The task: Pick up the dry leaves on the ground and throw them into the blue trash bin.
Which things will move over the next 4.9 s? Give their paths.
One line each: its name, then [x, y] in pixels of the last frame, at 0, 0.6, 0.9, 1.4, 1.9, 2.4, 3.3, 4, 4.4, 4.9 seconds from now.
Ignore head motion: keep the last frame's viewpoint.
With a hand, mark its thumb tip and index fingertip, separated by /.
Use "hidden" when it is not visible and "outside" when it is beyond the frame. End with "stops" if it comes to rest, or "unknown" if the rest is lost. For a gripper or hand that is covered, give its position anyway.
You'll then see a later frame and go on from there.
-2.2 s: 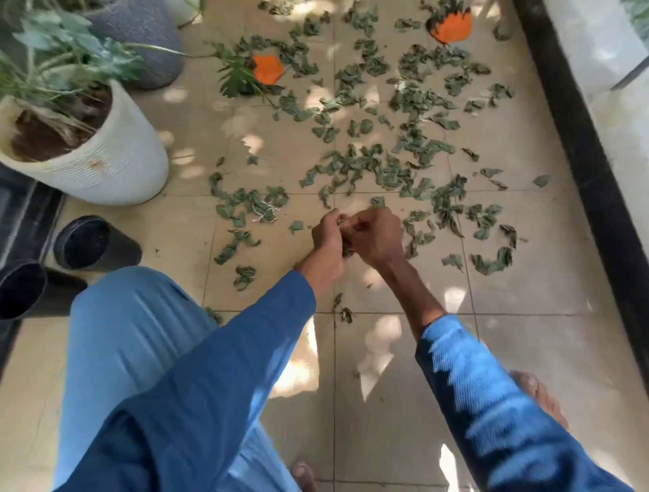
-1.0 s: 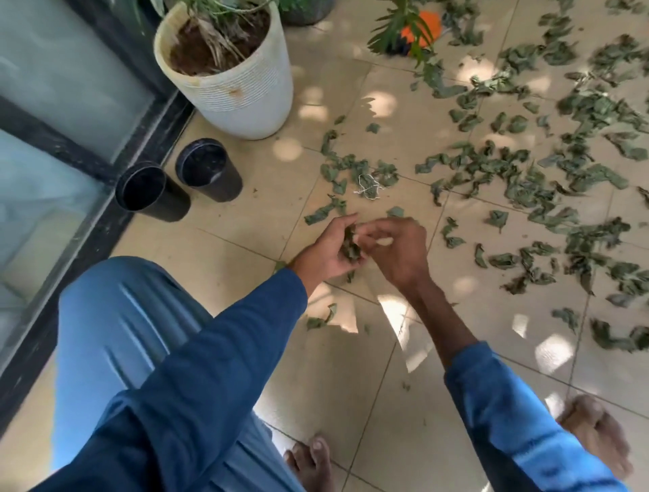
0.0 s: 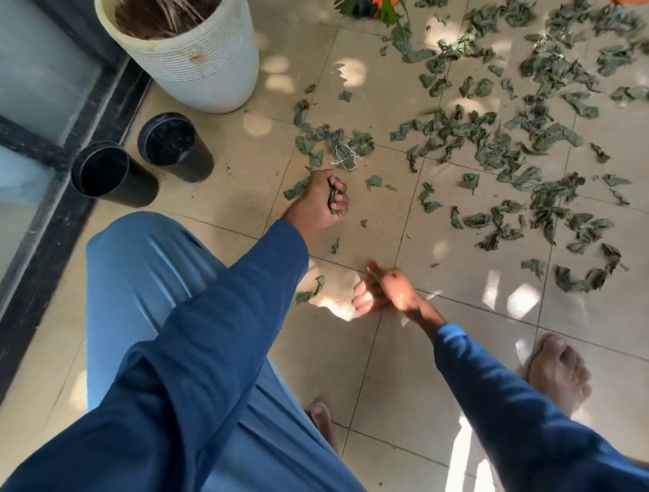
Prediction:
bunch of dry leaves: [333, 197] [278, 179] [265, 187] [263, 180] [244, 179] [243, 182] [275, 171] [278, 173] [278, 175] [292, 191]
crumpled dry leaf: [309, 218] [309, 218] [309, 218] [309, 218] [301, 229] hidden hidden hidden hidden hidden
left hand: [333, 179]/[331, 183] [279, 158]/[275, 163] [266, 168]/[262, 173] [262, 161]/[260, 165] [240, 161]/[238, 165] [235, 165]/[236, 169] [263, 156]/[265, 159] [263, 155]/[265, 158] [263, 155]/[265, 159] [278, 169]/[283, 173]
right hand: [368, 261]/[361, 293] [294, 282]/[289, 298] [339, 237]/[337, 246] [335, 232]/[330, 240] [307, 232]/[299, 227] [278, 249]/[273, 251] [345, 204]/[345, 194] [321, 217]/[319, 226] [311, 251]/[309, 241] [336, 204]/[333, 198]

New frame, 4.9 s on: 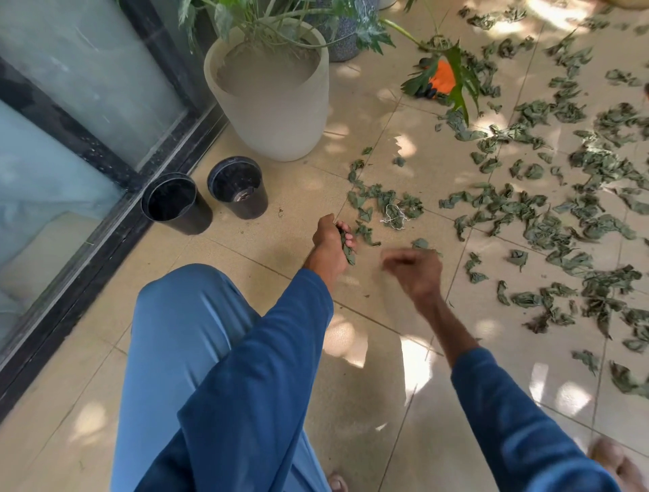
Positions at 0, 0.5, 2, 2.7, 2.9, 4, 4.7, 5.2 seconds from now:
bunch of dry leaves: [346, 243] [378, 247] [513, 279] [525, 267] [525, 268] [516, 268] [512, 269] [498, 265]
curved clump of dry leaves: [629, 380] [629, 380] [629, 380] outside [648, 385] outside outside [640, 338]
left hand: [335, 221]/[341, 226] [369, 225]/[380, 228] [511, 254]/[522, 263] [545, 247]/[544, 252] [543, 250]/[545, 257] [536, 251]/[534, 259] [529, 252]/[530, 261] [519, 245]/[517, 254]
right hand: [387, 263]/[384, 256] [403, 226]/[393, 222] [571, 295]/[573, 286] outside [644, 388]/outside outside outside [633, 342]/outside

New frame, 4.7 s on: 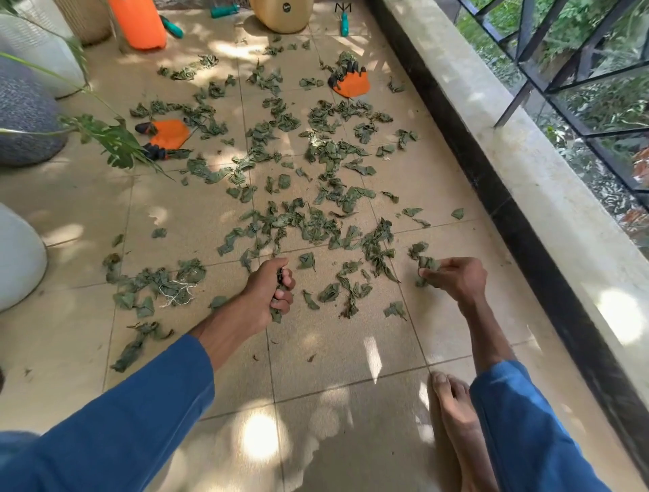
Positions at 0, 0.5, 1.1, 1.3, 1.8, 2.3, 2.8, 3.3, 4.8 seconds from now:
bunch of dry leaves: [279, 289] [266, 292] [275, 294] [287, 297] [286, 299] [272, 301] [290, 297] [272, 301] [261, 305]
curved clump of dry leaves: [426, 269] [409, 271] [403, 278] [389, 309] [356, 294] [342, 289] [289, 292] hidden hidden
left hand: [287, 263]/[284, 275] [275, 263]/[271, 276] [283, 269]/[280, 280] [297, 272]/[293, 283] [296, 273]/[292, 283] [276, 273]/[278, 284] [291, 260]/[310, 283] [275, 280]/[281, 291] [270, 280]/[271, 296]
right hand: [422, 273]/[434, 270] [406, 279]/[415, 273] [404, 289]/[414, 279] [391, 320]/[396, 310] [357, 303]/[362, 297] [347, 295]/[350, 294] [288, 298]/[296, 288] [315, 286]/[307, 281] [346, 284]/[341, 280]

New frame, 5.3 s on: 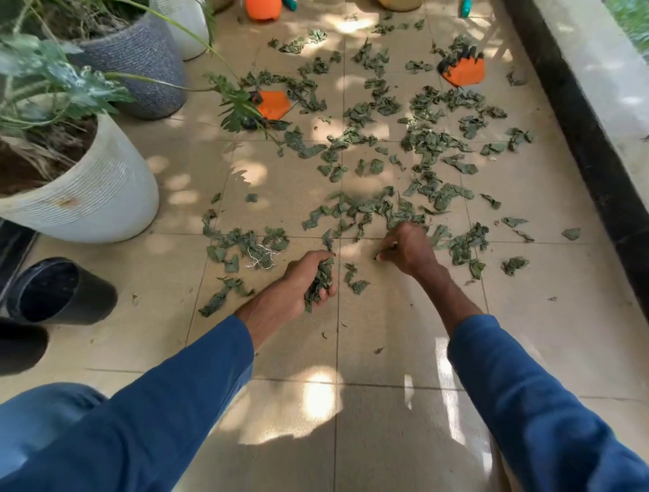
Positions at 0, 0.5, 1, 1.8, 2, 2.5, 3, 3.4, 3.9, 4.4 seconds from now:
bunch of dry leaves: [319, 282] [308, 281] [295, 277] [253, 263] [232, 262] [189, 271] [172, 276] [161, 281] [182, 286] [219, 273]
long clump of dry leaves: [224, 294] [224, 294] [224, 294] [224, 294] [224, 294] [224, 294] [242, 288] [253, 283] [260, 275] [235, 271]
left hand: [332, 258]/[332, 273] [316, 257]/[318, 272] [304, 254]/[305, 269] [258, 238]/[262, 252] [234, 238]/[240, 251] [188, 248]/[196, 260] [172, 252]/[178, 265] [161, 255]/[168, 269] [180, 260]/[189, 275] [215, 240]/[237, 253]
right hand: [381, 260]/[381, 251] [362, 286]/[360, 269] [364, 294]/[363, 281] [319, 284]/[312, 276] [295, 281]/[288, 279] [252, 294]/[246, 287] [257, 295]/[248, 278] [263, 291]/[258, 281] [250, 285]/[250, 268] [214, 273]/[217, 256]

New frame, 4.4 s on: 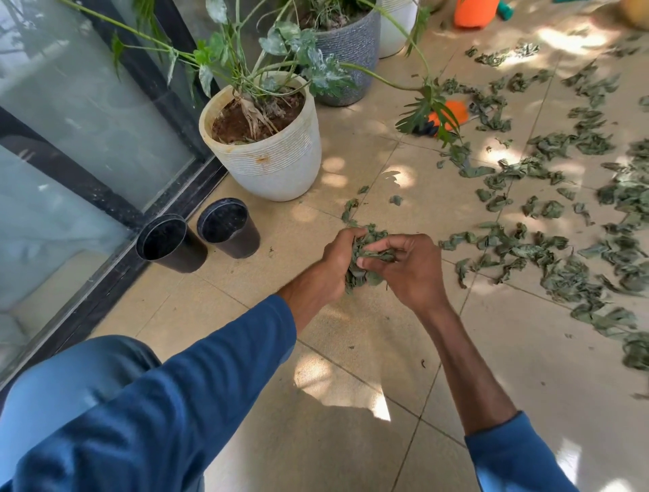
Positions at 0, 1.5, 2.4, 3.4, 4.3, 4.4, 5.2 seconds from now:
bunch of dry leaves: [358, 261] [464, 280] [533, 319] [527, 328] [512, 314] [510, 314] [498, 309]
curled dry leaf: outside outside outside [530, 325] hidden hidden hidden
left hand: [365, 230]/[375, 248] [462, 257]/[471, 278] [548, 293]/[550, 314] [564, 299]/[562, 330] [538, 291]/[535, 302] [539, 292]/[532, 302] [528, 289]/[518, 297]
right hand: [358, 260]/[366, 246] [469, 311]/[459, 313] outside [542, 328]/[545, 304] [637, 363]/[634, 349] outside [626, 353]/[635, 361]

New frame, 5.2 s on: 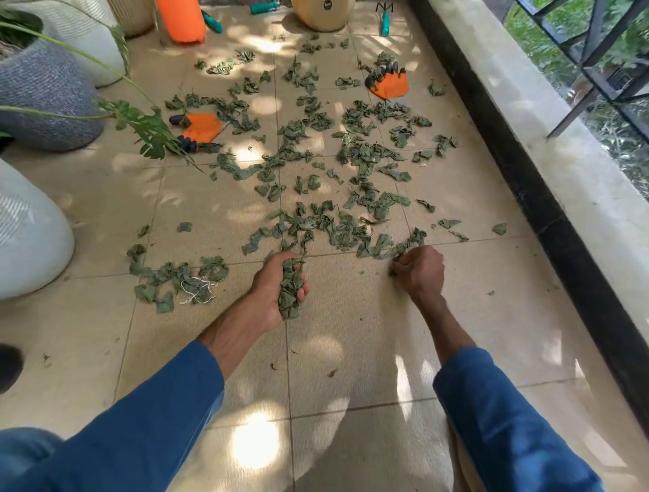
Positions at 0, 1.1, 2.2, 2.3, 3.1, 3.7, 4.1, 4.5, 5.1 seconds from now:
bunch of dry leaves: [291, 287] [271, 293] [253, 294] [255, 293] [256, 293] [270, 291] [291, 289] [285, 292] [292, 292]
small bunch of dry leaves: [404, 252] [395, 248] [353, 258] [353, 261] [379, 255] [410, 244] [445, 233] [439, 232] [464, 238]
left hand: [304, 258]/[299, 270] [286, 262]/[282, 274] [268, 264]/[263, 274] [268, 263]/[264, 275] [270, 261]/[267, 272] [285, 261]/[281, 272] [307, 261]/[301, 271] [302, 262]/[296, 273] [309, 263]/[304, 274]
right hand: [392, 265]/[397, 268] [402, 256]/[396, 247] [360, 262]/[354, 261] [362, 269]/[357, 265] [387, 260]/[383, 250] [418, 251]/[417, 251] [449, 240]/[450, 231] [450, 237]/[446, 234] [464, 240]/[466, 232]

